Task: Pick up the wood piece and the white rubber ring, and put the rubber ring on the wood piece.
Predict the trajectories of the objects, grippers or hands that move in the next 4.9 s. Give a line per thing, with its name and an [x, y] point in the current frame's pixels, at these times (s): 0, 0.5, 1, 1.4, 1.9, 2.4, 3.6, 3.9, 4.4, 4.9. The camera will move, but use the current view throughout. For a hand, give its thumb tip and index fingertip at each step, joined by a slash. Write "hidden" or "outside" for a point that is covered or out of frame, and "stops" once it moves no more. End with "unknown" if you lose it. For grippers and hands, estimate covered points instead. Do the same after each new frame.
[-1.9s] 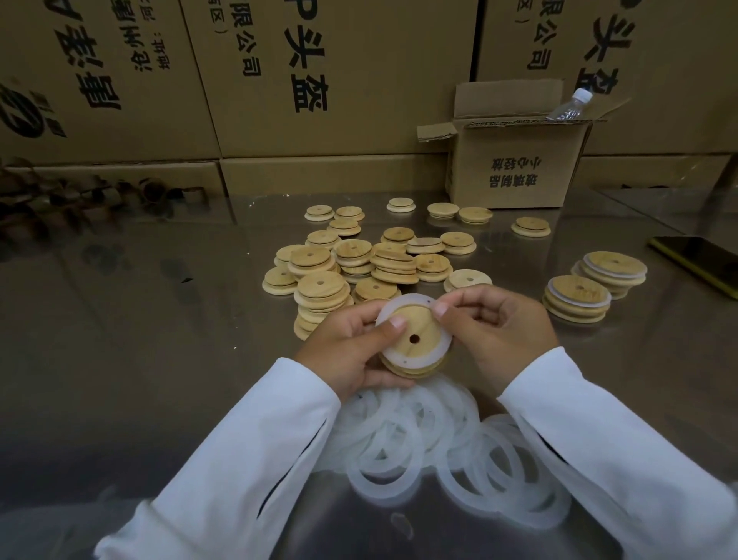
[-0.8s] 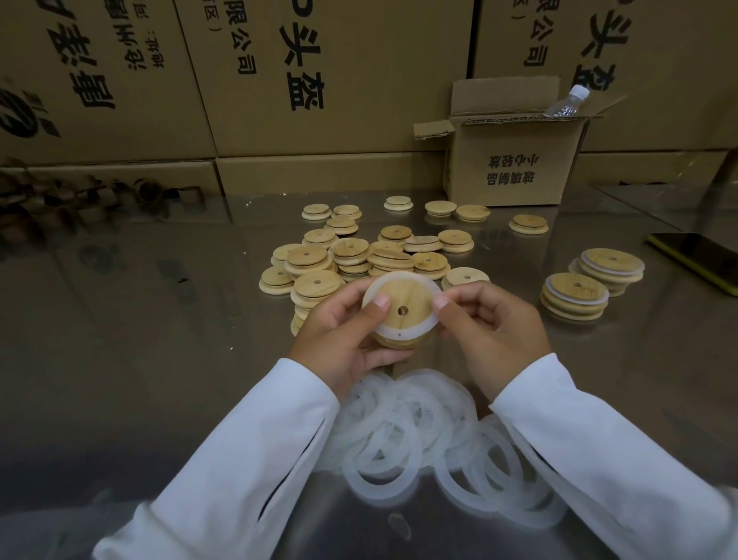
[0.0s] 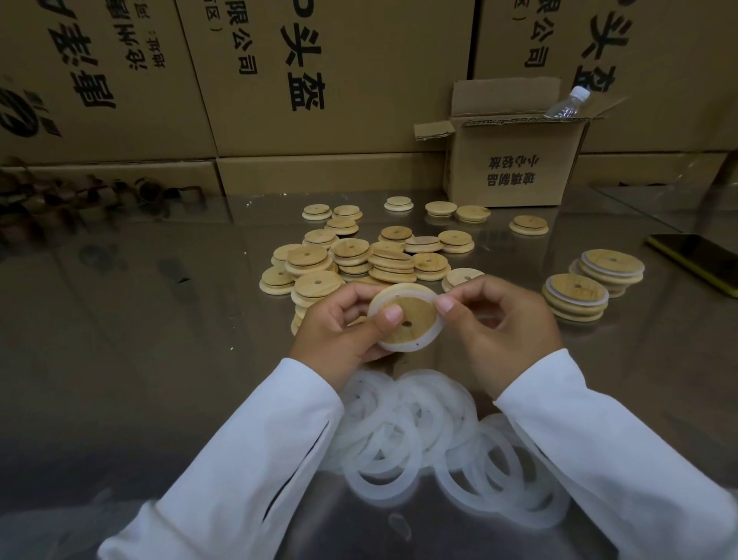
round wooden lid: [407, 319] [409, 318] [405, 331] [400, 324] [403, 336] [393, 331] [400, 336] [403, 329] [391, 324] [392, 318]
white rubber ring: [406, 318] [408, 318] [407, 332] [401, 325] [404, 336] [395, 331] [401, 336] [404, 329] [393, 324] [392, 318]
left hand: [401, 314]/[403, 303] [402, 318]/[399, 307] [402, 317]/[409, 301] [399, 305]/[403, 294] [406, 312]/[413, 306] [396, 306]/[403, 301] [405, 315]/[405, 307] [402, 310]/[408, 302] [395, 304]/[400, 294] [387, 300]/[394, 293]
right hand: [432, 296]/[435, 302] [432, 297]/[436, 302] [426, 304]/[427, 308] [420, 309]/[420, 301] [427, 309]/[425, 314] [422, 313]/[423, 313] [423, 316]/[424, 316] [430, 307]/[431, 312] [425, 310]/[426, 315] [415, 313]/[423, 310]

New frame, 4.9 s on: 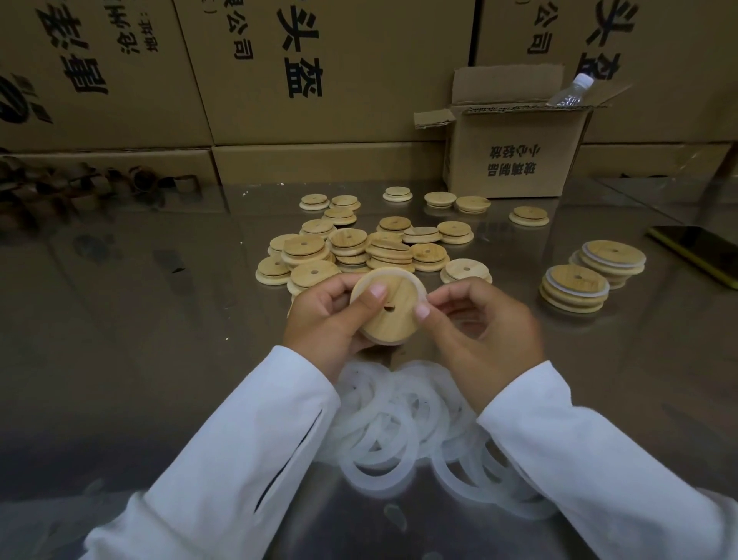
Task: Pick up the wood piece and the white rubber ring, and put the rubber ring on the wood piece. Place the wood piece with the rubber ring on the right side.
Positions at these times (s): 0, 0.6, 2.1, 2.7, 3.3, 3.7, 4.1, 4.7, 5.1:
round wooden lid: [389, 307] [388, 301] [540, 247] [584, 270] stops
white rubber ring: [389, 307] [390, 301] [540, 248] [584, 272] stops
round wooden lid: hidden hidden [388, 304] [388, 304] [373, 307] [397, 313] [381, 300] [372, 296] [379, 300]
left hand: [384, 289]/[391, 283] [386, 283]/[387, 276] [376, 288]/[380, 273] [361, 276]/[373, 271] [342, 259]/[355, 254] [383, 264]/[386, 276] [380, 291]/[388, 279] [373, 280]/[378, 265] [378, 285]/[386, 273]
right hand: [413, 303]/[421, 300] [421, 296]/[423, 305] [555, 247]/[551, 257] [601, 244]/[618, 256] [357, 330]/[369, 272] [383, 361]/[402, 273] [397, 360]/[418, 276] [396, 377]/[406, 378] [433, 314]/[437, 316]

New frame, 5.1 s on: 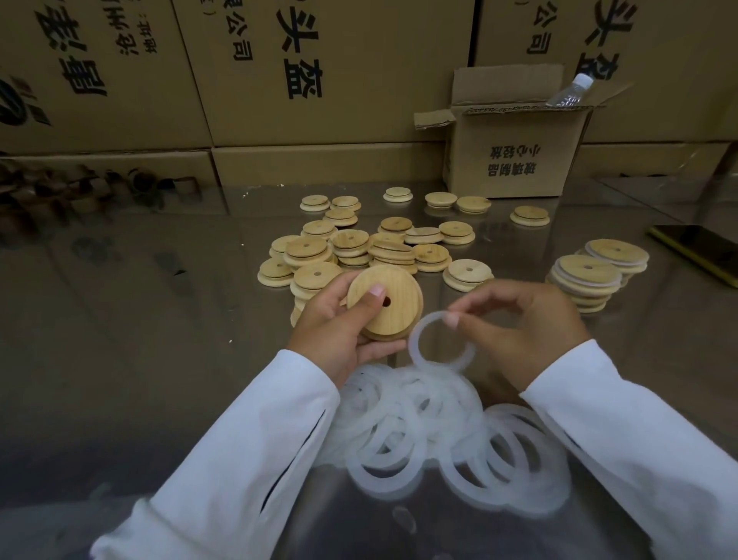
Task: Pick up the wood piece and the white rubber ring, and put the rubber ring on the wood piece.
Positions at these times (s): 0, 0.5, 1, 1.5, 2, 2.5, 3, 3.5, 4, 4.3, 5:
round wooden lid: [385, 301] [419, 327] [424, 325] [426, 320] [418, 311] [415, 298] [423, 327] [421, 317] [422, 340] [419, 328] [415, 314]
white rubber ring: [442, 343] [427, 326] [423, 325] [425, 318] [418, 309] [414, 298] [423, 326] [421, 316] [422, 339] [421, 328] [415, 313]
left hand: [382, 286]/[391, 274] [418, 311]/[431, 294] [415, 311]/[434, 292] [414, 309]/[434, 290] [403, 297]/[423, 278] [402, 292]/[422, 276] [412, 310]/[422, 300] [405, 303]/[413, 296] [417, 315]/[421, 305] [409, 305]/[416, 295] [399, 293]/[405, 284]
right hand: [439, 315]/[443, 317] [439, 300]/[444, 298] [439, 296]/[444, 297] [447, 290]/[450, 290] [443, 290]/[448, 291] [438, 293]/[448, 289] [438, 301]/[442, 302] [442, 292]/[447, 293] [435, 308]/[437, 315] [438, 298]/[442, 307] [433, 301]/[435, 294]

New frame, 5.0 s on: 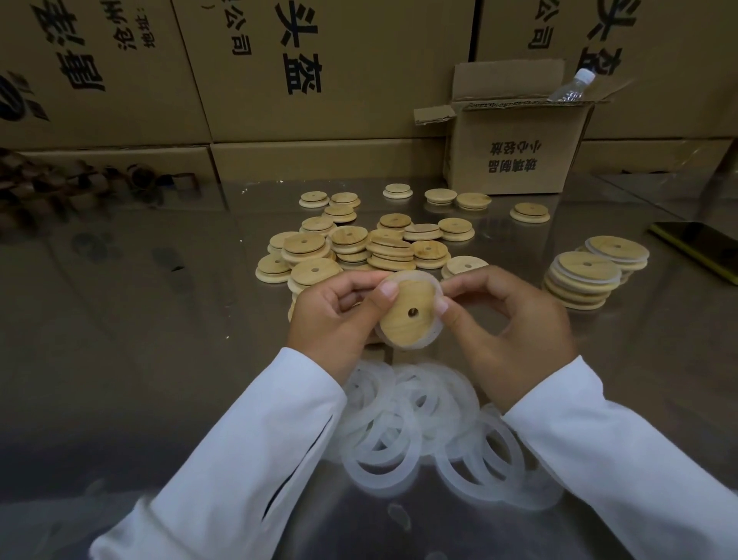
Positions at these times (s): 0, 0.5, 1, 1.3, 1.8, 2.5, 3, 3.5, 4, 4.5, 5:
round wooden lid: [411, 311] [410, 334] [406, 314] [407, 317] [408, 305] [394, 299] [417, 312] [396, 302] [404, 305] stops
white rubber ring: [412, 309] [412, 335] [411, 316] [410, 318] [412, 306] [396, 300] [419, 315] [397, 302] [406, 306] stops
left hand: [395, 290]/[402, 280] [414, 305]/[419, 296] [404, 293]/[411, 275] [404, 296]/[408, 280] [399, 285]/[402, 270] [376, 277]/[382, 267] [409, 310]/[414, 285] [393, 303]/[382, 283] [403, 306]/[384, 286] [404, 308]/[387, 287] [403, 308]/[389, 290]
right hand: [430, 297]/[431, 290] [425, 307]/[426, 310] [435, 294]/[437, 301] [427, 305]/[429, 297] [441, 289]/[450, 305] [436, 291]/[440, 281] [434, 300]/[430, 303] [429, 299]/[428, 288] [436, 301]/[440, 313] stops

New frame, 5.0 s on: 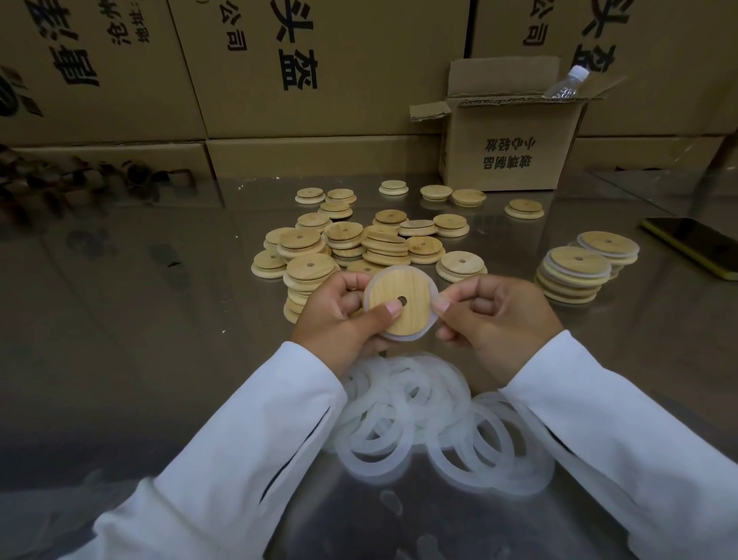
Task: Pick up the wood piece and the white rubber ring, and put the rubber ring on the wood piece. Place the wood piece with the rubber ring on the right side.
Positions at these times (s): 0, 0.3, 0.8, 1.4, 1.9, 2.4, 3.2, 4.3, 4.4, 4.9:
round wooden lid: [400, 301] [400, 299] [403, 300] [407, 306] [591, 238] [581, 247] stops
white rubber ring: [401, 303] [403, 301] [406, 301] [407, 309] [591, 240] [582, 250] stops
pale round wooden lid: [461, 264] [461, 264] [461, 264] [461, 264] [461, 264] [461, 264] [452, 265] [380, 294] [379, 294] [367, 292]
left hand: [396, 301]/[383, 284] [393, 299]/[386, 281] [400, 300]/[383, 281] [405, 306]/[397, 289] [373, 275]/[364, 260] [364, 267]/[362, 256] [349, 271]/[356, 262] [374, 280]/[383, 273] [373, 279]/[383, 273] [360, 277]/[369, 267]
right hand: [428, 298]/[432, 305] [431, 297]/[435, 301] [436, 294]/[441, 300] [428, 287]/[430, 290] [604, 236]/[607, 244] [617, 221]/[640, 238] [440, 270]/[470, 240] [406, 352]/[402, 352] [413, 341]/[410, 344] [440, 315]/[442, 321]

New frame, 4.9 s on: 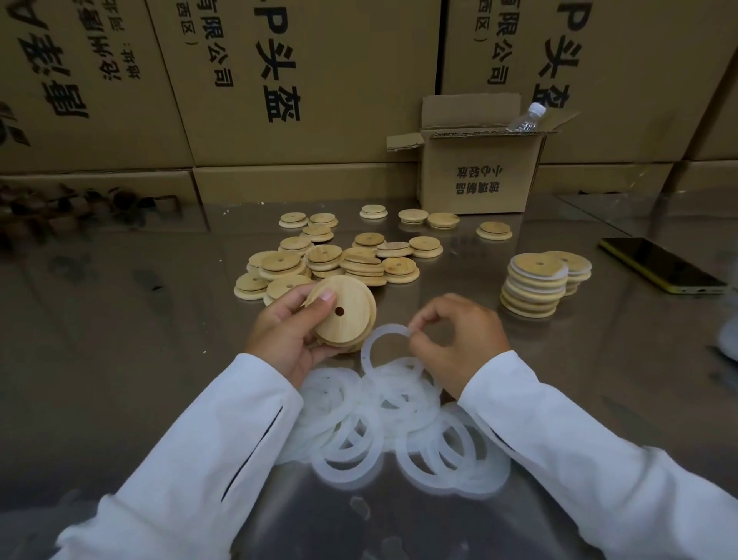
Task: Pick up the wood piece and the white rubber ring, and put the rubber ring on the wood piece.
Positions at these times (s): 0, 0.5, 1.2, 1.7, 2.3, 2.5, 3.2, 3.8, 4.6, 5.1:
pale round wooden lid: [340, 311] [350, 323] [380, 332] [388, 330] [381, 325] [378, 322] [381, 322] [380, 339] [376, 321] [386, 340]
white rubber ring: [391, 352] [386, 330] [381, 332] [389, 326] [384, 323] [381, 319] [381, 318] [379, 337] [376, 320] [389, 342]
left hand: [332, 296]/[342, 287] [340, 299]/[351, 298] [362, 310]/[384, 302] [369, 310]/[385, 305] [364, 305]/[382, 298] [361, 303]/[377, 294] [363, 302]/[375, 295] [377, 324]/[380, 307] [365, 310]/[370, 291] [384, 328]/[389, 313]
right hand: [409, 330]/[410, 336] [409, 311]/[400, 313] [401, 315]/[401, 318] [412, 299]/[412, 305] [406, 302]/[404, 306] [407, 304]/[407, 307] [402, 309]/[407, 304] [394, 318]/[397, 319] [398, 311]/[405, 313] [399, 318]/[403, 322]

